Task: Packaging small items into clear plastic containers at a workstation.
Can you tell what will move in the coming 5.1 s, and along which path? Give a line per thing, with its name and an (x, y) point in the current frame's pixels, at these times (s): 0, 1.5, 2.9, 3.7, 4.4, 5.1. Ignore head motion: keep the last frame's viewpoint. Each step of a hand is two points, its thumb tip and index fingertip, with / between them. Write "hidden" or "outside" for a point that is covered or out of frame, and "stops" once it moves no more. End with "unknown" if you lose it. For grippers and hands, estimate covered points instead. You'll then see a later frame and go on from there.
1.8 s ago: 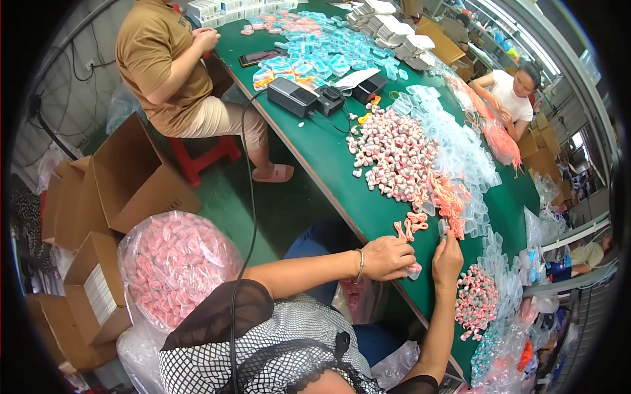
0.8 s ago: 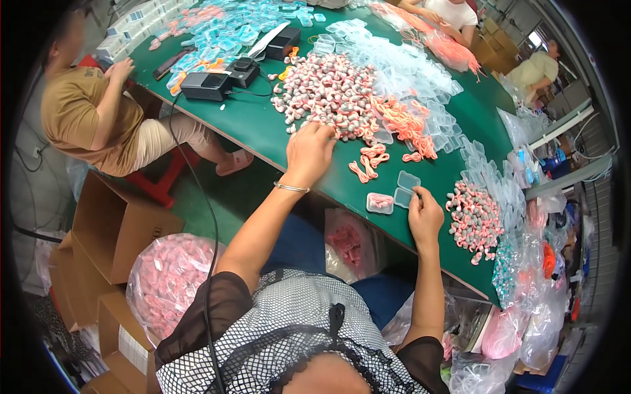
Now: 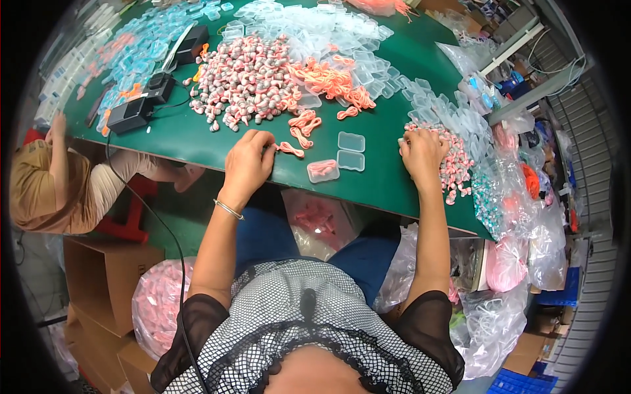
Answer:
clear plastic case: (323, 170) hidden hidden hidden hidden (284, 195)
clear plastic case: (351, 152) (355, 153) (355, 155) (363, 165) (353, 171) (309, 186)
clear plastic case: hidden hidden hidden hidden (372, 138) (360, 149)
orange cord bundle: (347, 113) (347, 117) (354, 160) hidden hidden hidden
pink and gray earplug: (275, 147) (352, 162) hidden hidden hidden hidden
left hand: (271, 145)/(270, 138) (347, 174)/(348, 151) (348, 176)/(347, 154) (354, 171)/(350, 158) (339, 183)/(348, 167) (295, 200)/(299, 175)
right hand: (406, 140)/(408, 135) (356, 119)/(354, 113) (365, 146)/(362, 134) (376, 124)/(372, 112) (379, 157)/(380, 151) (361, 170)/(359, 164)

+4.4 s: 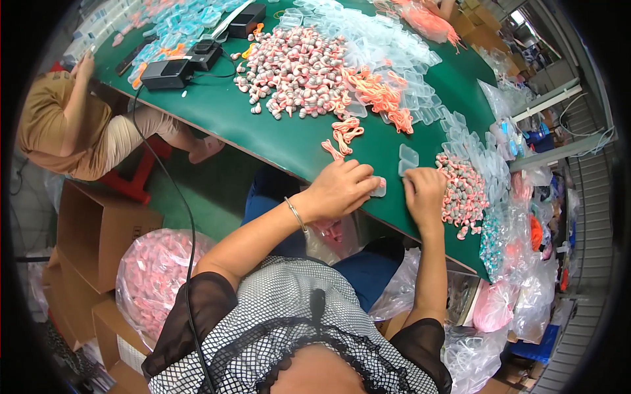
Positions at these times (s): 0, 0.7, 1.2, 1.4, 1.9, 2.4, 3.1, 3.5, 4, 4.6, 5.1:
clear plastic case: (379, 186) (335, 192) hidden hidden hidden hidden hidden hidden hidden hidden hidden
clear plastic case: (407, 161) (396, 168) (389, 166) (396, 170) (392, 163) (391, 170) (384, 177) (384, 177) (384, 177) (375, 189) (371, 180)
orange cord bundle: hidden hidden hidden hidden hidden hidden hidden (342, 142) (342, 142) (342, 142) (375, 164)
left hand: (365, 196)/(378, 182) (322, 202)/(331, 179) (329, 210)/(330, 206) (334, 187)/(334, 184) (328, 205)/(334, 195) (265, 114)/(265, 106) (374, 184)/(375, 175) (369, 180)/(373, 171) (375, 186)/(374, 180) (366, 199)/(370, 181) (361, 202)/(364, 182)
right hand: (407, 178)/(410, 174) (387, 187)/(388, 182) (385, 190)/(384, 184) (390, 195)/(389, 187) (388, 185)/(387, 178) (387, 190)/(386, 184) (433, 181)/(435, 171) (425, 178)/(426, 176) (393, 187)/(394, 181) (368, 156)/(368, 151) (378, 165)/(384, 164)

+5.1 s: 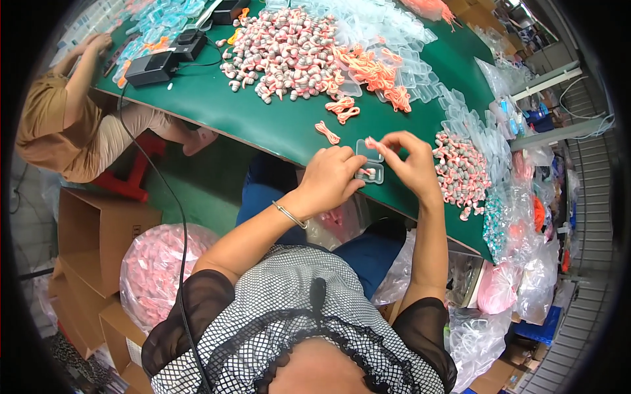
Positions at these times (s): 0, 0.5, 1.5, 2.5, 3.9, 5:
clear plastic case: (370, 161) (371, 160) (373, 165) (376, 171) hidden hidden
orange cord bundle: (374, 144) (368, 166) (374, 177) hidden hidden hidden
left hand: (360, 184)/(363, 164) (361, 183)/(363, 158) (365, 187)/(363, 172) (371, 177)/(366, 167) (333, 216)/(335, 211) (311, 146)/(314, 131)
right hand: (377, 145)/(382, 144) (380, 171)/(379, 165) (388, 195)/(388, 166) (377, 179)/(377, 162) (391, 172)/(394, 166) (388, 173)/(391, 168)

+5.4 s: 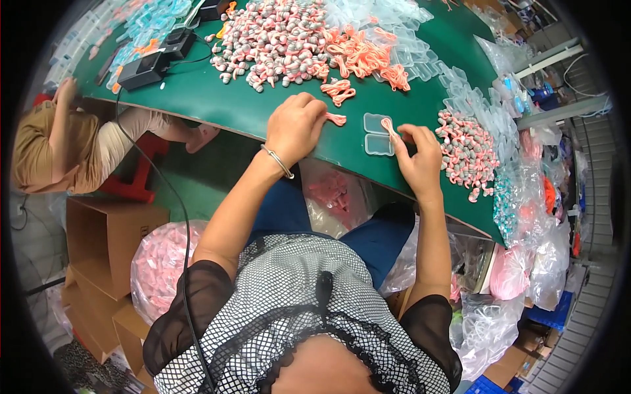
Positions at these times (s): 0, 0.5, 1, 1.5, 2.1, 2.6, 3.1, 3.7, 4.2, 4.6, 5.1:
clear plastic case: (378, 134) (378, 134) (378, 134) (378, 134) (378, 134) (381, 131) (380, 134) (379, 136) (381, 137) (386, 148) (373, 141)
orange cord bundle: (388, 128) (395, 126) (402, 127) (402, 127) (402, 127) (402, 127) (402, 127) (383, 137) (382, 143) hidden hidden
pink and gray earplug: hidden hidden hidden (320, 109) (375, 142) hidden hidden hidden hidden hidden hidden
pink and gray earplug: hidden hidden hidden hidden (407, 136) (384, 140) (384, 146) (381, 146) hidden hidden hidden
left hand: (325, 116)/(321, 111) (292, 87)/(291, 76) (308, 98)/(311, 88) (315, 112)/(325, 101) (373, 144)/(372, 135) (376, 152)/(374, 138) (374, 158)/(376, 134) (373, 159)/(374, 133) (373, 159)/(375, 133) (379, 155)/(380, 135) (366, 149)/(361, 136)
right hand: (395, 139)/(400, 132) (398, 134)/(400, 126) (419, 137)/(422, 129) (443, 119)/(444, 117) (414, 136)/(413, 129) (386, 146)/(379, 129) (392, 150)/(390, 136) (394, 144)/(397, 138) (398, 132)/(397, 118) (388, 159)/(391, 141) (370, 149)/(370, 135)

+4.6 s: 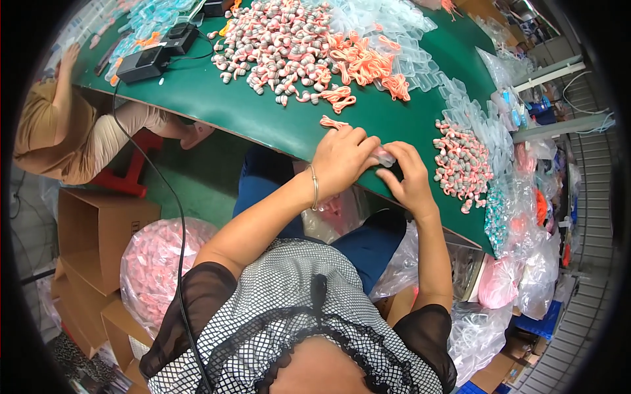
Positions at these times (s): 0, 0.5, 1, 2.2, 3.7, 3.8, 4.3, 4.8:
clear plastic case: (383, 156) (369, 148) (373, 157) (370, 156) (358, 154) (358, 154) (358, 154) hidden
pink and gray earplug: hidden hidden hidden hidden hidden hidden (314, 97) (387, 158)
left hand: (374, 162)/(376, 143) (362, 156)/(358, 142) (367, 169)/(366, 155) (361, 169)/(371, 147) (306, 96)/(308, 92) (306, 97)/(306, 94) (310, 99)/(305, 93) (385, 160)/(387, 151)
right hand: (383, 166)/(387, 149) (366, 155)/(367, 142) (404, 119)/(404, 105) (403, 79)/(404, 64) (385, 169)/(385, 157) (383, 167)/(384, 156) (438, 140)/(439, 134) (407, 160)/(410, 150)

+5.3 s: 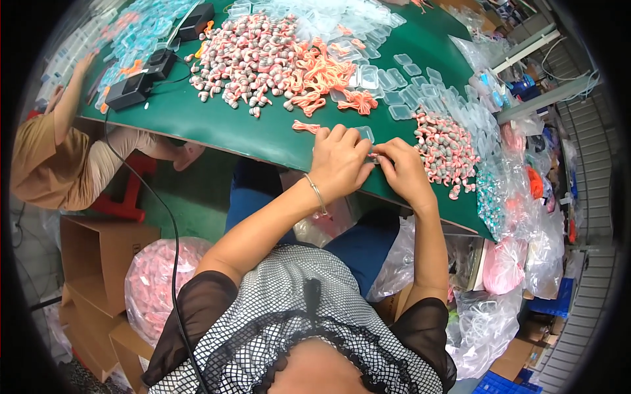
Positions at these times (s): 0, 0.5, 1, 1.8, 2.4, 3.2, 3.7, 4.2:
clear plastic case: (368, 144) (361, 151) (358, 153) (358, 154) (364, 148) (365, 148) (363, 146) (365, 151)
orange cord bundle: hidden (354, 106) (372, 124) (359, 164) (368, 164) stops
pink and gray earplug: (375, 157) (364, 163) (358, 167) hidden hidden hidden hidden hidden
left hand: (368, 164)/(365, 151) (355, 174)/(360, 153) (352, 178)/(358, 148) (354, 182)/(353, 161) (360, 176)/(360, 157) stops
right hand: (378, 158)/(377, 150) (360, 119)/(359, 111) (374, 129)/(374, 125) (369, 163)/(366, 156) (375, 162)/(370, 154) (377, 163)/(370, 155) (375, 163)/(369, 154) (383, 156)/(376, 147)

